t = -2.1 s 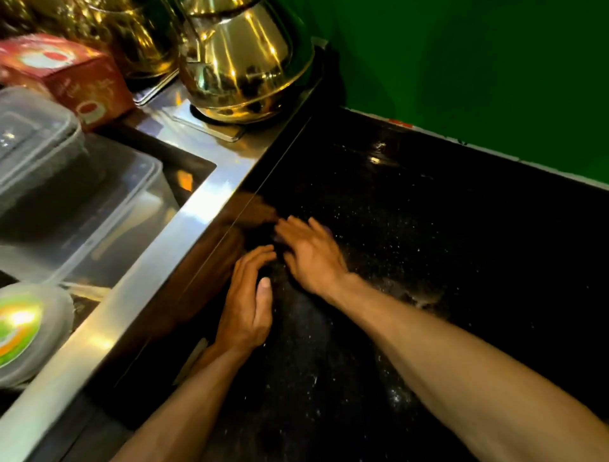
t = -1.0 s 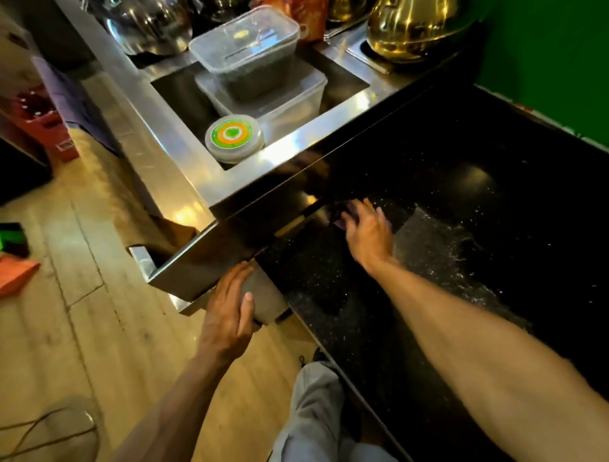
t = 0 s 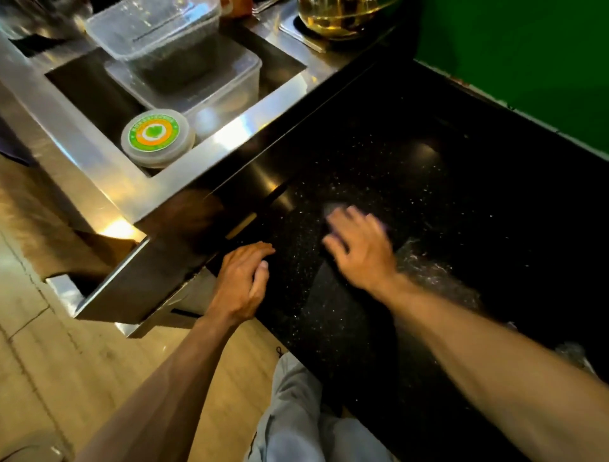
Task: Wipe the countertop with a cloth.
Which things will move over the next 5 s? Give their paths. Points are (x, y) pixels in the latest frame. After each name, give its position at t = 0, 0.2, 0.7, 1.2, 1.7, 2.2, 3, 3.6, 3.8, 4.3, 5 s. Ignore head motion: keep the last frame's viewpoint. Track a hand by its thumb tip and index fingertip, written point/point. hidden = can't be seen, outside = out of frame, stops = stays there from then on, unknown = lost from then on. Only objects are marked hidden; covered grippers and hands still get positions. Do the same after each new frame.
purple cloth: (354, 227) (286, 311) (396, 253) (361, 339) (511, 261) (402, 339) (415, 386) (470, 347) (408, 411) (559, 392) outside
left hand: (262, 260)/(272, 248) (250, 262)/(260, 249) (304, 285)/(311, 265) (320, 295)/(324, 268) (363, 316)/(361, 284) (350, 319)/(361, 290) (352, 328)/(369, 301) (374, 351)/(381, 315) (377, 347)/(379, 316) (410, 385)/(410, 356) (463, 410)/(453, 375)
right hand: (320, 250)/(324, 228) (277, 334)/(263, 313) (364, 265)/(373, 242) (365, 329)/(357, 312) (485, 252)/(491, 236) (406, 327)/(410, 301) (423, 375)/(430, 344) (446, 352)/(460, 327) (385, 428)/(386, 392) (550, 384)/(562, 366) outside/(583, 449)

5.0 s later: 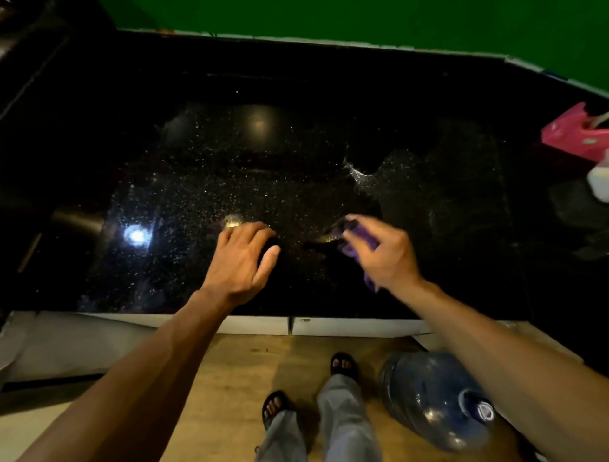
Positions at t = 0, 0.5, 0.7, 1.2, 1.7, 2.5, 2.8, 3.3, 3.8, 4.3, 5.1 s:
purple cloth: (359, 243) (464, 171) (437, 150) (369, 203) (357, 143) (351, 251) (365, 261) (367, 312) (333, 202) (347, 232) (302, 318)
left hand: (278, 243)/(275, 232) (336, 210)/(326, 204) (335, 209)/(324, 203) (328, 208)/(323, 203) (327, 204)/(320, 195) (320, 201)/(319, 196) (322, 203)/(321, 196) (301, 221)/(305, 214) (270, 243)/(264, 225) (237, 261)/(240, 246) (246, 282)/(243, 256)
right hand: (355, 228)/(355, 212) (467, 146)/(469, 154) (429, 142)/(440, 135) (361, 210)/(350, 195) (350, 143)/(346, 136) (345, 249)/(338, 220) (344, 239)/(339, 207) (348, 313)/(329, 284) (309, 195)/(316, 174) (338, 205)/(343, 191) (316, 327)/(298, 300)

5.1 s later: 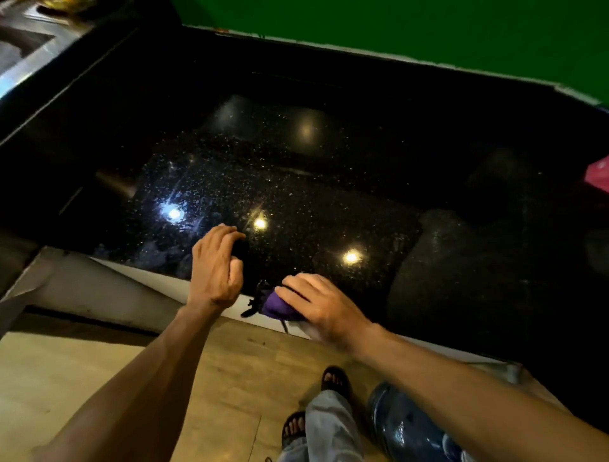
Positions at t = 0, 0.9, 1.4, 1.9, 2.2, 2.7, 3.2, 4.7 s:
purple cloth: (281, 305) (464, 200) (426, 264) (390, 258) (414, 286) (393, 339) (421, 325) (517, 126)
left hand: (235, 260)/(240, 237) (402, 232)/(404, 218) (370, 258)/(376, 242) (365, 267)/(369, 235) (366, 272)/(377, 243) (376, 284)/(384, 267) (376, 284)/(383, 269) (471, 165)/(464, 159)
right hand: (293, 316)/(280, 287) (471, 221)/(468, 196) (443, 280)/(431, 245) (387, 275)/(390, 249) (419, 291)/(408, 268) (405, 348)/(396, 318) (425, 332)/(422, 305) (522, 134)/(511, 123)

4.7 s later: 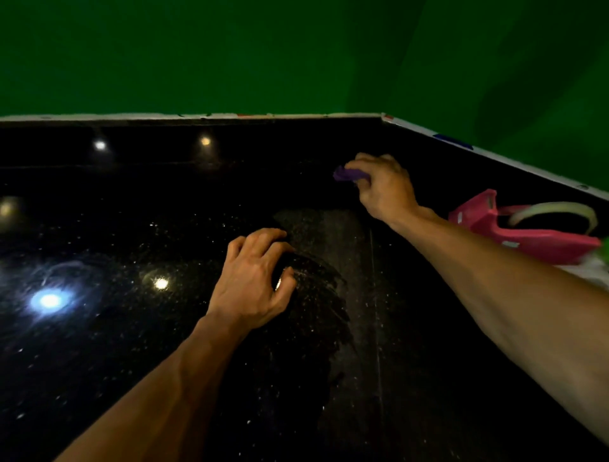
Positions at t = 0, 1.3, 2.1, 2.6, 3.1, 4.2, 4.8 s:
purple cloth: (354, 175) (300, 173) (324, 195) (344, 318) outside (171, 455) (217, 199)
left hand: (290, 270)/(288, 251) (262, 266)/(255, 214) (272, 270)/(284, 241) (276, 328)/(290, 305) outside outside/(44, 429) (111, 335)/(90, 289)
right hand: (363, 186)/(347, 173) (312, 177)/(298, 167) (336, 197)/(317, 186) (319, 339)/(317, 319) outside (124, 443)/(159, 398) (194, 182)/(208, 177)

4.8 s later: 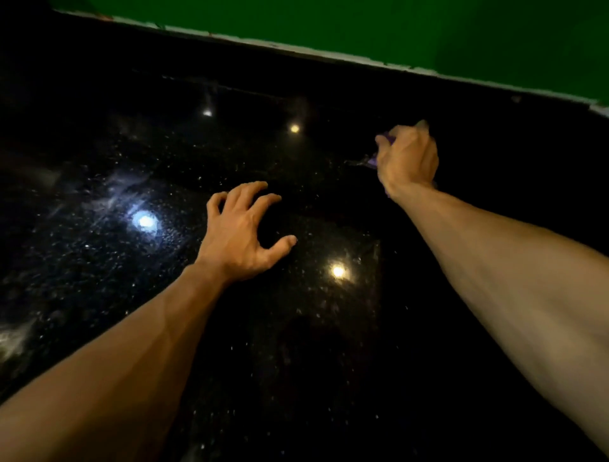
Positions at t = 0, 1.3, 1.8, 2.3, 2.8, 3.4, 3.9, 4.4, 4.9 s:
purple cloth: (388, 151) (343, 139) (276, 255) (268, 241) (259, 115) (253, 129) (164, 304) (96, 456) outside
left hand: (291, 236)/(274, 197) (197, 233)/(214, 210) (194, 230)/(214, 208) (153, 216)/(169, 202) (165, 192)/(173, 172) (123, 191)/(147, 180) (123, 258)/(153, 231) (31, 411)/(61, 355) outside/(47, 394)
right hand: (378, 128)/(386, 129) (322, 113)/(332, 114) (260, 255)/(274, 255) (252, 237)/(265, 231) (243, 122)/(252, 122) (241, 130)/(255, 135) (142, 297)/(156, 297) outside/(87, 449) outside

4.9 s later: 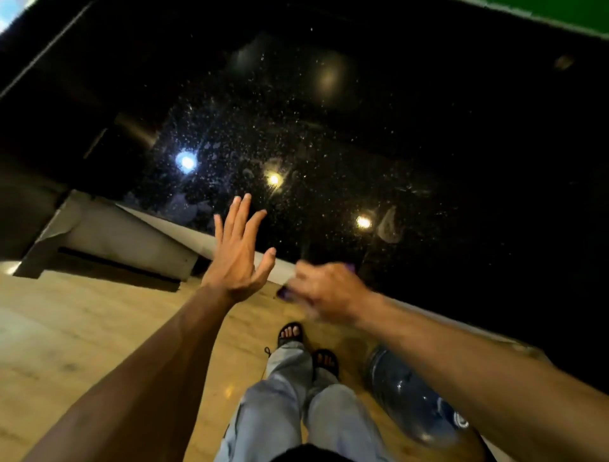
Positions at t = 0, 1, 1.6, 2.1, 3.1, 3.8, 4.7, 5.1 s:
purple cloth: (314, 285) (345, 54) (276, 22) (214, 43) (162, 159) (257, 256) (524, 353) (421, 228)
left hand: (273, 247)/(263, 211) (212, 72)/(199, 58) (191, 66)/(197, 65) (165, 77)/(171, 68) (105, 253)/(95, 216) (215, 265)/(199, 227) (392, 292)/(395, 256) (425, 177)/(415, 208)
right hand: (289, 291)/(292, 287) (343, 50)/(351, 47) (271, 15)/(276, 23) (206, 34)/(211, 40) (146, 164)/(156, 164) (254, 260)/(261, 256) (516, 310)/(516, 309) (431, 149)/(440, 148)

